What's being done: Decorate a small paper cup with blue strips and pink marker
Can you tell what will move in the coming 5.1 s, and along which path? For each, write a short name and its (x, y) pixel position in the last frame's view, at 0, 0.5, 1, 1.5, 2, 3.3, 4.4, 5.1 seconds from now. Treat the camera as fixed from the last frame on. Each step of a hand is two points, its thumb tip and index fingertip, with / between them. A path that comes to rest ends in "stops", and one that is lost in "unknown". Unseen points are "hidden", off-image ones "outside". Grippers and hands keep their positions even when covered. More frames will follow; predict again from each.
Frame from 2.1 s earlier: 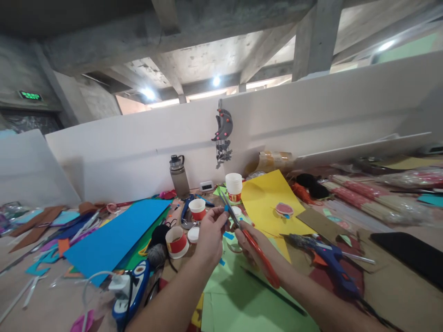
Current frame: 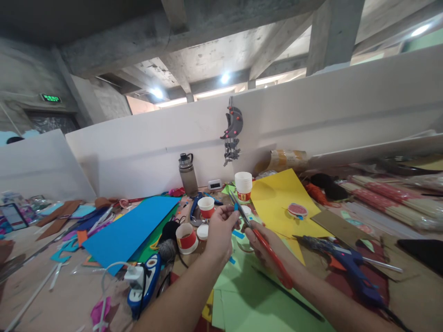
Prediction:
scissors with red and yellow handles: (258, 236) (257, 236) (259, 230) (258, 230) (256, 231) (261, 226) (266, 225) (260, 229)
small blue paper strip: (236, 207) (236, 209) (231, 204) (226, 202) (231, 203) (238, 209) (237, 215) (234, 209)
left hand: (241, 210)/(234, 209) (242, 211)/(233, 209) (235, 206)/(229, 206) (228, 205)/(224, 200) (233, 207)/(229, 203) (238, 210)/(232, 208) (240, 214)/(232, 217) (237, 210)/(233, 214)
right hand: (241, 228)/(244, 233) (243, 229)/(245, 234) (245, 226)/(244, 227) (245, 226)/(244, 228) (243, 229)/(245, 231) (248, 225)/(248, 225) (252, 221)/(257, 220) (249, 230)/(246, 225)

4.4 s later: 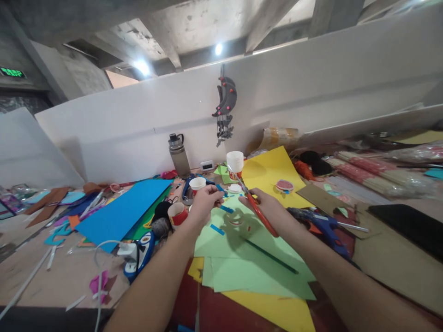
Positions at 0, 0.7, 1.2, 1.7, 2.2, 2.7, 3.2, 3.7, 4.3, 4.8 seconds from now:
scissors with red and yellow handles: (252, 201) (248, 205) (247, 208) (248, 208) (251, 204) (249, 203) (261, 215) stops
small blue paper strip: (225, 194) (222, 188) (220, 187) (220, 187) (222, 192) (225, 194) (229, 194) (235, 192) (231, 207) (226, 204)
left hand: (227, 192)/(221, 195) (225, 189)/(221, 193) (221, 188)/(218, 189) (222, 189)/(220, 188) (226, 191)/(222, 193) (229, 196)/(224, 196) (234, 197)/(229, 200) (235, 195)/(234, 194) (231, 205)/(229, 205) (227, 200)/(224, 201)
right hand: (239, 198)/(244, 197) (236, 206)/(233, 202) (234, 207)/(239, 211) (234, 210)/(241, 213) (240, 198)/(244, 198) (253, 202)/(252, 194) (228, 194)/(228, 194) (235, 192)/(239, 194) (244, 189)/(246, 191) (242, 198)/(242, 198)

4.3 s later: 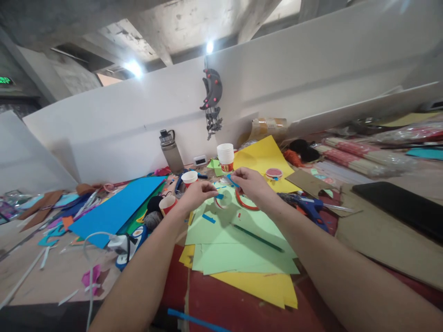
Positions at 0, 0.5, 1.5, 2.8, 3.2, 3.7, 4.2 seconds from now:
small blue paper strip: (219, 196) (214, 193) (210, 190) (213, 191) hidden hidden hidden
small blue paper strip: (230, 179) (228, 186) (230, 199) (235, 191) (235, 198) stops
small cut-down paper cup: (224, 200) (225, 204) (225, 209) stops
left hand: (219, 193)/(218, 194) (215, 189)/(213, 190) (211, 186)/(210, 182) (222, 196)/(218, 193) (223, 202)/(220, 200) stops
right hand: (231, 177)/(233, 178) (230, 187)/(230, 187) (224, 223)/(226, 201) (227, 191)/(228, 195) (230, 205)/(231, 203) (230, 200)/(232, 202) (231, 202)/(233, 204)

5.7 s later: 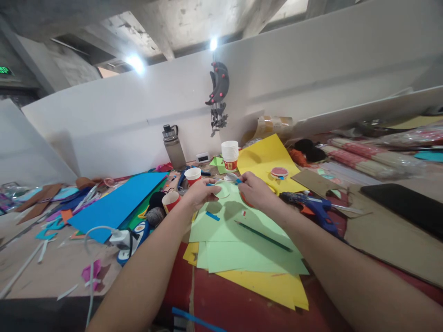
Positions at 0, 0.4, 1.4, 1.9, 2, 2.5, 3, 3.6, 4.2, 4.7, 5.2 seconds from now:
small blue paper strip: (210, 184) (209, 183) (209, 182) (210, 181) (209, 181) (213, 183) (210, 184) hidden hidden (212, 182) (220, 178)
small blue paper strip: (239, 182) (230, 188) (232, 184) (234, 184) (236, 183) (231, 182) (233, 184) (234, 187) (231, 189) (231, 188) (241, 181)
small cut-down paper cup: (223, 191) (221, 188) (221, 184) (223, 183) (223, 183) (224, 186) (225, 187) (230, 192) stops
left hand: (224, 189)/(221, 184) (223, 184)/(219, 179) (222, 182)/(220, 179) (223, 182)/(216, 176) (221, 181)/(215, 177) (225, 184)/(219, 180) (224, 186)/(216, 182) (222, 185)/(216, 185) (225, 185)/(221, 184) (226, 184)/(220, 180) (232, 204)/(225, 189)
right hand: (241, 184)/(239, 183) (232, 191)/(234, 191) (235, 186)/(236, 189) (237, 187)/(238, 190) (238, 184)/(239, 188) (234, 185)/(236, 185) (232, 187)/(237, 187) (237, 190)/(238, 192) (234, 192)/(232, 190) (233, 192)/(234, 192) (241, 186)/(244, 184)

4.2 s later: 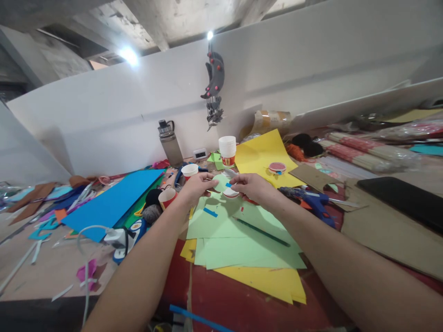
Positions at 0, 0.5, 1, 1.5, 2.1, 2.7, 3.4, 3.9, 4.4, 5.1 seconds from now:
small blue paper strip: hidden (208, 178) (216, 174) (216, 174) (216, 174) (216, 174) (210, 176) (206, 176) (206, 175) (222, 177)
small blue paper strip: (228, 185) (228, 184) (238, 177) (237, 180) (234, 181) (231, 186) (229, 184) (228, 190) hidden hidden
small cut-down paper cup: (230, 192) (230, 192) (230, 190) (223, 185) (224, 188) (222, 191) (220, 191) (216, 189) (216, 185) hidden
left hand: (222, 181)/(218, 180) (223, 180)/(217, 176) (229, 200)/(222, 185) (229, 193)/(224, 177) (226, 178)/(220, 171) (228, 180)/(221, 180) (221, 178)/(216, 180) (217, 178)/(213, 180) (218, 179)/(213, 181) (226, 189)/(226, 189)
right hand: (231, 188)/(229, 186) (230, 188)/(231, 188) (238, 181)/(241, 179) (237, 184)/(240, 183) (232, 183)/(239, 184) (232, 189)/(236, 189) (232, 185)/(233, 188) (231, 192)/(233, 193) (228, 206)/(229, 206) (227, 180)/(226, 175)

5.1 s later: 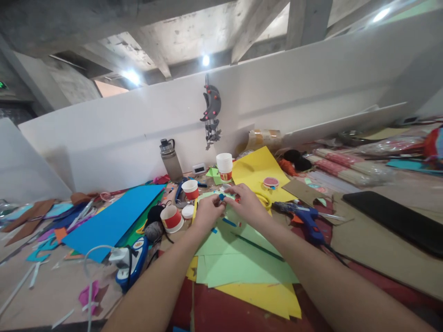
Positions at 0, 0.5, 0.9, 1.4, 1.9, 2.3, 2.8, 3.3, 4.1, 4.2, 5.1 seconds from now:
blue hot glue gun: (303, 216) (303, 216) (303, 216) (303, 216) (303, 216) (303, 216) (303, 216) (301, 214) (311, 193) (314, 181) (244, 198)
small blue paper strip: (221, 196) (224, 194) (224, 194) (225, 194) (223, 195) (218, 192) (214, 190) (213, 190) (213, 190) (210, 189) (204, 191)
left hand: (226, 205)/(225, 205) (230, 204)/(231, 203) (229, 204)/(229, 207) (232, 205)/(232, 205) (230, 205)/(229, 206) (221, 199)/(221, 201) (220, 197)/(218, 198) (219, 197)/(217, 197) (220, 197)/(217, 197) (218, 196)/(214, 196) (212, 196)/(207, 198)
right hand: (226, 197)/(225, 192) (228, 196)/(228, 198) (227, 196)/(228, 198) (228, 197)/(230, 200) (228, 194)/(229, 196) (246, 199)/(245, 200) (317, 228)/(316, 223) (298, 224)/(310, 225) (312, 204)/(318, 197) (309, 196)/(314, 189) (243, 205)/(243, 201)

